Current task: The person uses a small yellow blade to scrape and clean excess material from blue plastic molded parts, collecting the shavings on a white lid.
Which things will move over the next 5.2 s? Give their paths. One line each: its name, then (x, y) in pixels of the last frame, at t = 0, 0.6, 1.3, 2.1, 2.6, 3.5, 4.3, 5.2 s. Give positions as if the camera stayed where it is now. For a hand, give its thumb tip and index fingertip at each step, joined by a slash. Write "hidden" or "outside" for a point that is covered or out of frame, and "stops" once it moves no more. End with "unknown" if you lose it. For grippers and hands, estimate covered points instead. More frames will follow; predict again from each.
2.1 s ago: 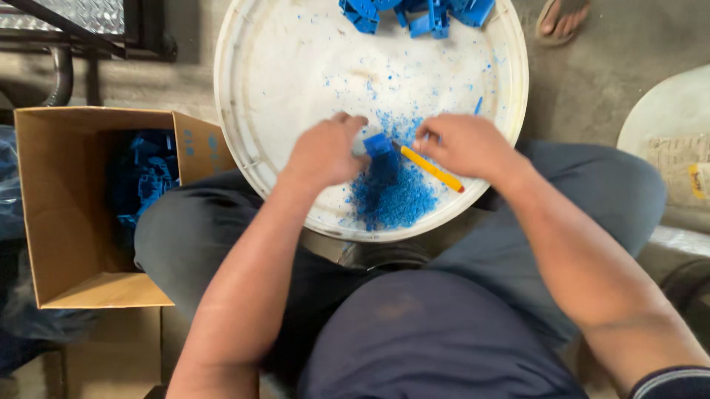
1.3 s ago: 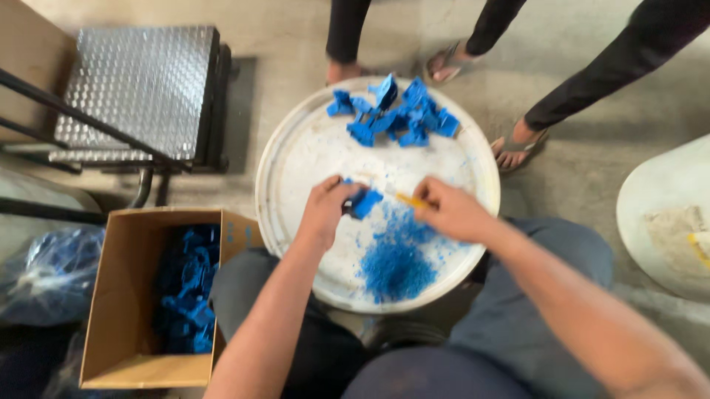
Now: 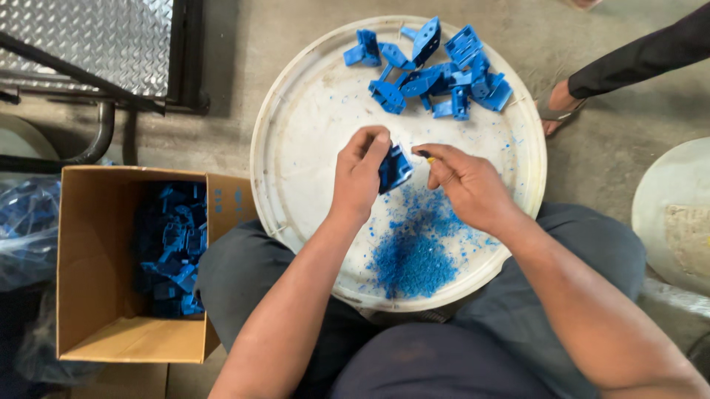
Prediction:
blue plastic molded part: (393, 168) (401, 160) (402, 168) (413, 170) (383, 156) (395, 167) (393, 162) (389, 165)
yellow utility knife: (430, 158) (445, 170) (444, 162) (444, 212) (447, 212) (409, 197) (414, 181) (418, 194)
left hand: (385, 136)/(394, 134) (388, 141)/(388, 150) (384, 136)/(392, 155) (402, 146)/(401, 156) (378, 126)/(371, 137) (388, 143)/(381, 149) (384, 138)/(376, 148) (383, 143)/(375, 146)
right hand: (434, 166)/(418, 148) (422, 193)/(425, 141) (429, 171)/(420, 150) (422, 173)/(417, 170) (432, 194)/(412, 182) (409, 204)/(404, 212) (418, 205)/(409, 184) (418, 208)/(411, 189)

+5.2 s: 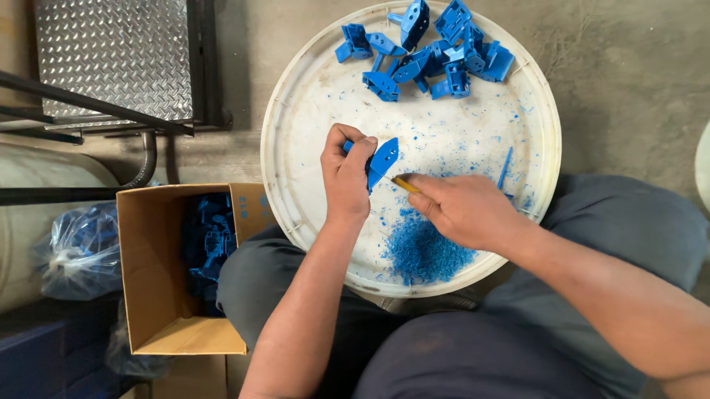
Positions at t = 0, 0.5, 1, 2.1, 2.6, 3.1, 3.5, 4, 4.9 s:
blue plastic molded part: (379, 162) (374, 155) (379, 160) (408, 171) (380, 168) (392, 175) (394, 174) stops
yellow utility knife: (409, 186) (414, 167) (406, 181) (435, 161) (430, 172) (419, 186) (416, 183) (417, 172) (419, 168)
left hand: (371, 141)/(363, 146) (369, 138)/(365, 126) (372, 137)/(365, 147) (407, 164)/(405, 149) (410, 200)/(389, 154) (409, 211)/(409, 162) (417, 207)/(412, 164) (429, 184)/(409, 154) (436, 182)/(407, 153)
right hand: (411, 200)/(406, 182) (419, 184)/(408, 166) (412, 194)/(412, 191) (424, 173)/(424, 181) (441, 178)/(427, 165) (424, 197)/(425, 182) (422, 193)/(426, 179) (431, 182)/(422, 167) (435, 182)/(423, 163)

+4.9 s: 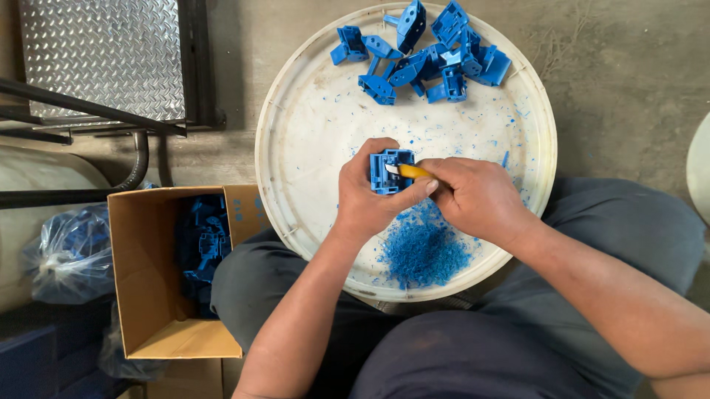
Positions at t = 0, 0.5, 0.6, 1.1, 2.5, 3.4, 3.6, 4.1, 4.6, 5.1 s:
left hand: (431, 186)/(402, 155) (423, 189)/(393, 144) (419, 193)/(395, 146) (421, 197)/(401, 150) (408, 180)/(403, 147) (407, 183)/(404, 150) (412, 182)/(402, 153) (427, 180)/(400, 149) stops
right hand: (431, 185)/(419, 166) (430, 174)/(426, 168) (427, 183)/(424, 176) (422, 183)/(424, 171) (424, 169)/(433, 172) (424, 169)/(432, 174) (422, 172)/(424, 167) (432, 174)/(415, 146) (429, 166)/(427, 175) (432, 163)/(434, 173)

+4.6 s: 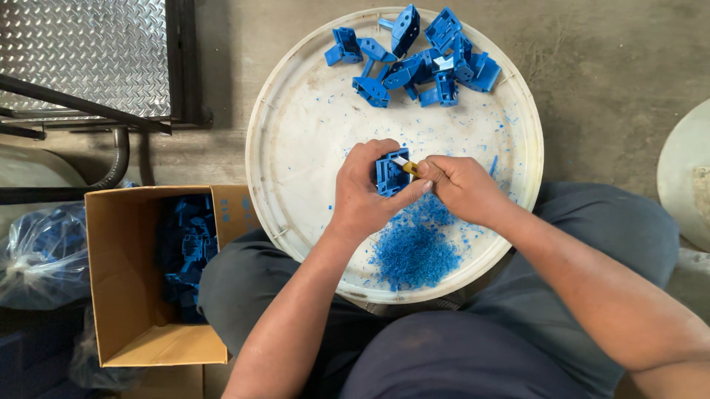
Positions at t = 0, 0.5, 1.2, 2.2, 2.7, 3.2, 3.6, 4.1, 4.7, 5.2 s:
right hand: (421, 169)/(419, 178) (424, 166)/(425, 175) (426, 172)/(422, 172) (422, 172)/(415, 160) stops

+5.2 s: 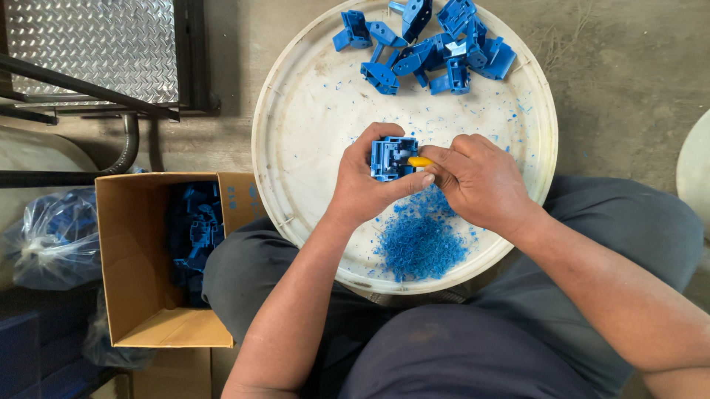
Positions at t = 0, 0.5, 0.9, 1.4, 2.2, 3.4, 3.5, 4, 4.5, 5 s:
blue plastic molded part: (394, 158) (395, 159) (395, 159) (396, 160) (402, 171) (396, 170) (396, 169) (400, 169) (397, 167) (397, 164)
yellow utility knife: (422, 162) (421, 161) (422, 162) (421, 164) (420, 178) (421, 179) (421, 177) (423, 169) (425, 175) (452, 150)
left hand: (430, 181)/(408, 143) (430, 181)/(408, 144) (431, 180)/(408, 145) (431, 183)/(408, 144) (422, 196)/(415, 153) (417, 198)/(412, 154) (416, 197)/(411, 152) (425, 195)/(413, 151) stops
right hand: (431, 173)/(423, 151) (431, 173)/(423, 151) (431, 173)/(424, 152) (433, 174)/(425, 157) (430, 183)/(432, 187) (424, 189)/(428, 174) (425, 188)/(426, 173) (426, 179)/(427, 168) (431, 183)/(429, 175) (444, 163)/(436, 159)

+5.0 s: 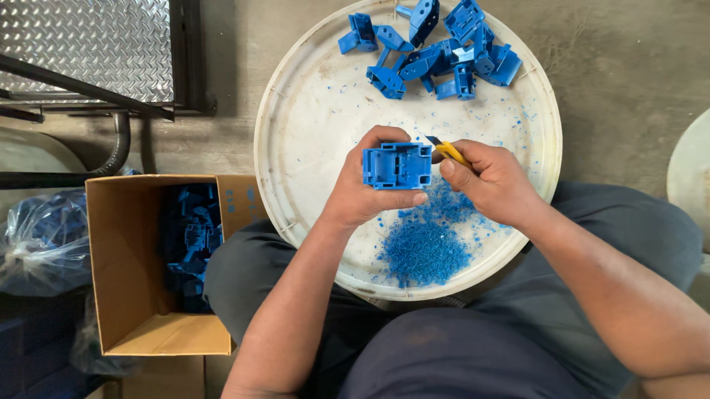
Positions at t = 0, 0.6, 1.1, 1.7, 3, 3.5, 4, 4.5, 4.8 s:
blue plastic molded part: (397, 166) (397, 167) (405, 177) (404, 178) (405, 179) (405, 179) (403, 167) stops
yellow utility knife: (450, 153) (434, 174) (437, 181) (434, 182) (434, 182) (434, 182) (438, 171) (434, 168) (430, 170)
left hand: (422, 201)/(406, 146) (412, 199)/(408, 149) (409, 206)/(417, 162) (407, 208)/(417, 164) (408, 208)/(417, 165) (406, 207)/(416, 166) (414, 192)/(412, 150) (419, 191)/(411, 148) (421, 194)/(413, 150)
right hand: (443, 166)/(434, 161) (434, 180)/(434, 171) (434, 195)/(437, 178) (431, 196)/(435, 178) (428, 196)/(436, 180) (428, 195)/(436, 179) (431, 183)/(430, 170) (441, 169)/(442, 173) (434, 172)/(440, 172)

